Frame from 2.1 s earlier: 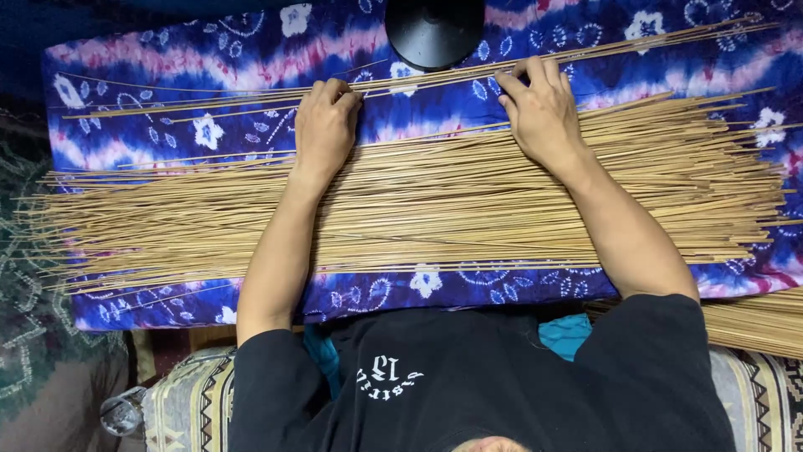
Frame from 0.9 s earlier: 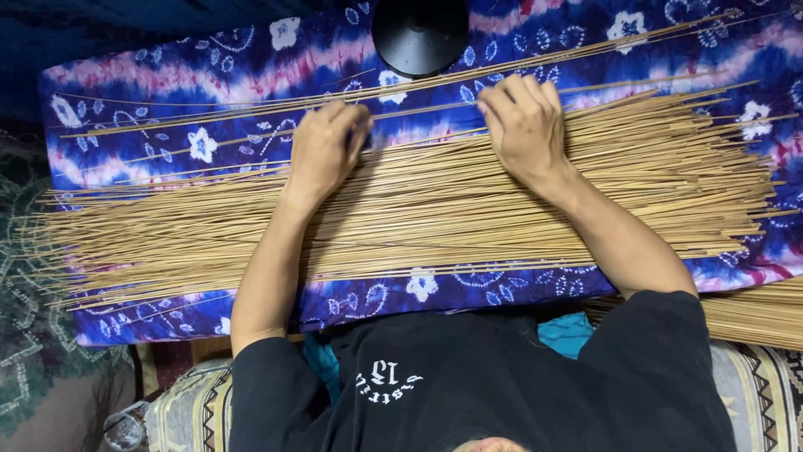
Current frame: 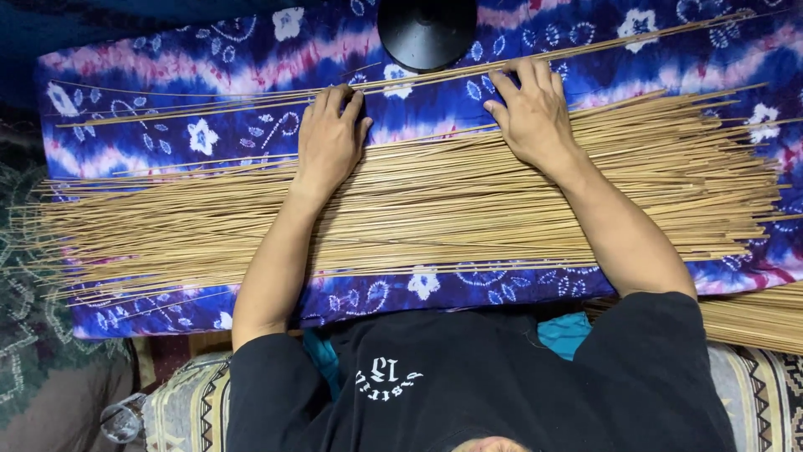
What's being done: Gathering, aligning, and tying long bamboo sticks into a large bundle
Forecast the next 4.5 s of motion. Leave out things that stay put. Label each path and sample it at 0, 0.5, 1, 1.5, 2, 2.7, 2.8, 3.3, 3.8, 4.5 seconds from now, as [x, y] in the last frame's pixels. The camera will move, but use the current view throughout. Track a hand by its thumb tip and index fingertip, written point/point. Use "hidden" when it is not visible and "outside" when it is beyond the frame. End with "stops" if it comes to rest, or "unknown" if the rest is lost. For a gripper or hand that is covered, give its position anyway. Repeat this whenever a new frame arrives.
thin bamboo stick: hidden [422, 104] [421, 98] [430, 105] [457, 74] [517, 68] [533, 86] [571, 126] [571, 127] [567, 96]
left hand: [370, 117]/[359, 90] [357, 108]/[352, 105] [355, 101]/[353, 86] [366, 121]/[377, 112] [346, 117]/[354, 97] [361, 129]/[377, 103] [380, 142]/[399, 117] [428, 173]/[442, 140] [444, 197]/[459, 157] [463, 232]/[469, 182]
right hand: [487, 101]/[493, 73] [493, 98]/[494, 94] [487, 82]/[493, 80] [446, 131]/[453, 86] [497, 79]/[519, 39] [467, 115]/[470, 89] [433, 152]/[424, 126] [449, 175]/[439, 154] [468, 174]/[469, 155] [470, 179]/[481, 153]

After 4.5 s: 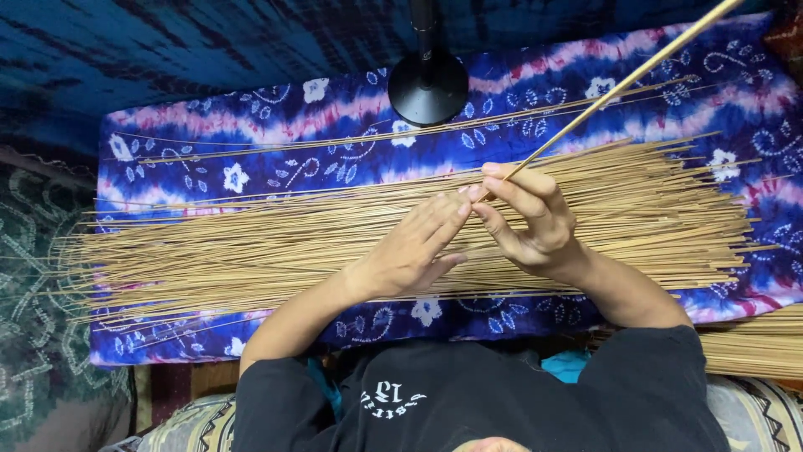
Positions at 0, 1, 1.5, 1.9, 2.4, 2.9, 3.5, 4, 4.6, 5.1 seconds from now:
thin bamboo stick: [558, 133] [458, 189] hidden hidden hidden hidden hidden hidden hidden hidden
thin bamboo stick: hidden hidden hidden [426, 126] [429, 122] [427, 139] [442, 124] [446, 130] [447, 128] [438, 129]
left hand: [469, 256]/[476, 206] [411, 200]/[419, 196] [406, 213]/[404, 200] [383, 159]/[371, 129] [379, 152]/[370, 130] [367, 141]/[364, 135] [364, 140]/[365, 134] [382, 148]/[366, 124] [367, 140]/[377, 141] [357, 148]/[361, 151]
right hand: [477, 204]/[487, 179] [454, 199]/[447, 191] [456, 208]/[457, 203] [485, 144]/[493, 116] [498, 129]/[499, 127] [491, 134]/[493, 128] [490, 127]/[504, 95] [507, 113]/[504, 109] [522, 104]/[520, 98] [511, 104]/[507, 87]

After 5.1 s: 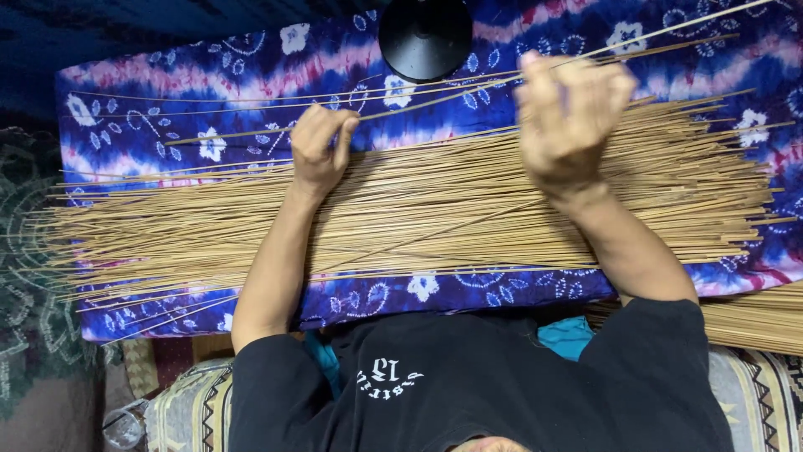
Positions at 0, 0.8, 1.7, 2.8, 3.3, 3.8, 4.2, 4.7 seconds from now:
thin bamboo stick: [445, 97] [516, 124] [522, 133] [299, 72] [242, 119] [294, 106] [422, 146] hidden
left hand: [355, 116]/[360, 120] [413, 143]/[428, 114] [405, 156]/[420, 153] [399, 148]/[414, 148] [418, 155]/[368, 156] [352, 102]/[350, 96] [397, 151]/[405, 146] [383, 178]/[387, 177]
right hand: [530, 69]/[529, 50] [455, 153]/[441, 128] [437, 178]/[415, 151] [415, 199]/[405, 164] [435, 164]/[421, 161] [496, 109]/[474, 98] [460, 143]/[459, 143] [489, 166]/[488, 163]

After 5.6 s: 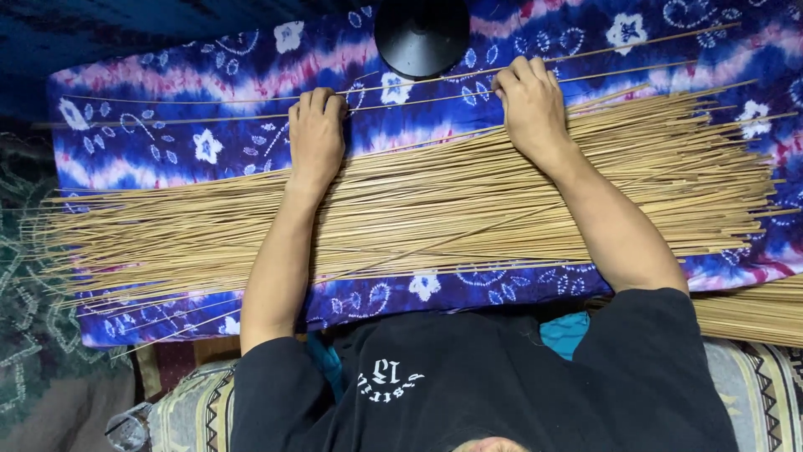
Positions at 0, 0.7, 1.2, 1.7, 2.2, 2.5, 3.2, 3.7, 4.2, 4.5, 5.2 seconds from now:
large bundle of bamboo sticks: [418, 208] [418, 208] [418, 208] [418, 208] [416, 221] [418, 220] [422, 214] [421, 215] [422, 217] [421, 220] [422, 226]
thin bamboo stick: [408, 103] [411, 150] hidden hidden hidden hidden hidden hidden hidden hidden hidden
thin bamboo stick: [401, 85] [401, 85] [406, 94] [409, 133] hidden hidden hidden hidden hidden hidden hidden
left hand: [344, 109]/[341, 103] [324, 178]/[324, 179] [343, 114]/[343, 99] [333, 139]/[328, 137] [386, 203]/[365, 166] [396, 241]/[372, 170] [381, 274]/[387, 167] [381, 267]/[385, 175] [380, 262]/[385, 182] [377, 262]/[375, 198] [381, 260]/[379, 214]
right hand: [501, 87]/[498, 87] [490, 156]/[489, 152] [507, 93]/[502, 75] [511, 120]/[512, 121] [466, 174]/[473, 147] [462, 179]/[481, 152] [458, 207]/[475, 150] [461, 227]/[473, 163] [470, 252]/[464, 172] [467, 249]/[466, 178] [476, 249]/[470, 200]

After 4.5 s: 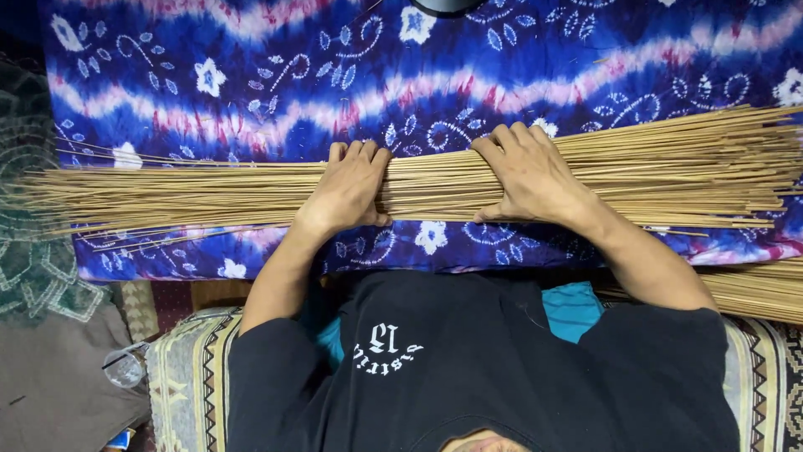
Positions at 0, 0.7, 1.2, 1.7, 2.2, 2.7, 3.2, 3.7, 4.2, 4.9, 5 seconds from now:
large bundle of bamboo sticks: [429, 187] [429, 194] [428, 204] [430, 212] [430, 212] [430, 213] [427, 216] [426, 208] stops
left hand: [381, 229]/[381, 162] [385, 228]/[384, 180] [391, 233]/[391, 192] [394, 216]/[400, 203] [395, 201]/[402, 200] [394, 198]/[400, 206] [398, 201]/[402, 204] [391, 199]/[410, 186] [391, 208]/[406, 185] [392, 190]/[402, 185] [391, 192]/[403, 185]
right hand: [475, 220]/[479, 145] [484, 221]/[481, 168] [486, 231]/[479, 180] [484, 232]/[470, 191] [486, 226]/[472, 191] [485, 229]/[470, 191] [474, 245]/[457, 196] [510, 246]/[480, 212] [515, 237]/[484, 209] [506, 245]/[476, 202] [506, 246]/[473, 208]

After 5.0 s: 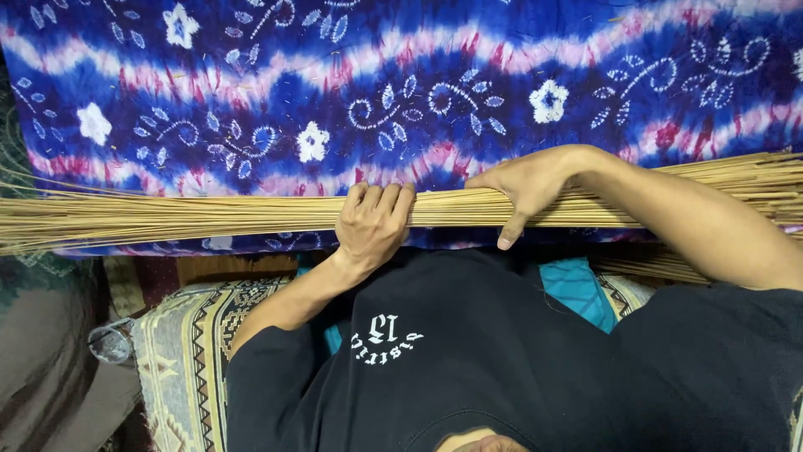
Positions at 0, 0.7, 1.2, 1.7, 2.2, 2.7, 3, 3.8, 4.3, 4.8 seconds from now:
large bundle of bamboo sticks: [429, 208] [420, 190] [418, 135] [415, 154] [417, 151] [412, 150] [408, 151] [396, 165] stops
left hand: [395, 194]/[407, 187] [434, 214]/[438, 218] [453, 205]/[419, 135] [427, 146]/[413, 139] [421, 142]/[405, 131] [449, 176]/[416, 85] [447, 140]/[430, 123] [450, 167]/[438, 136] [450, 165]/[434, 129] [450, 154]/[429, 121]
right hand: [510, 250]/[476, 210] [529, 220]/[515, 181] [540, 177]/[527, 134] [518, 160]/[497, 112] [567, 128]/[540, 118] [541, 129]/[547, 118] [543, 135]/[524, 122] [379, 151]/[376, 145] [377, 140]/[385, 143] [473, 69]/[481, 72]

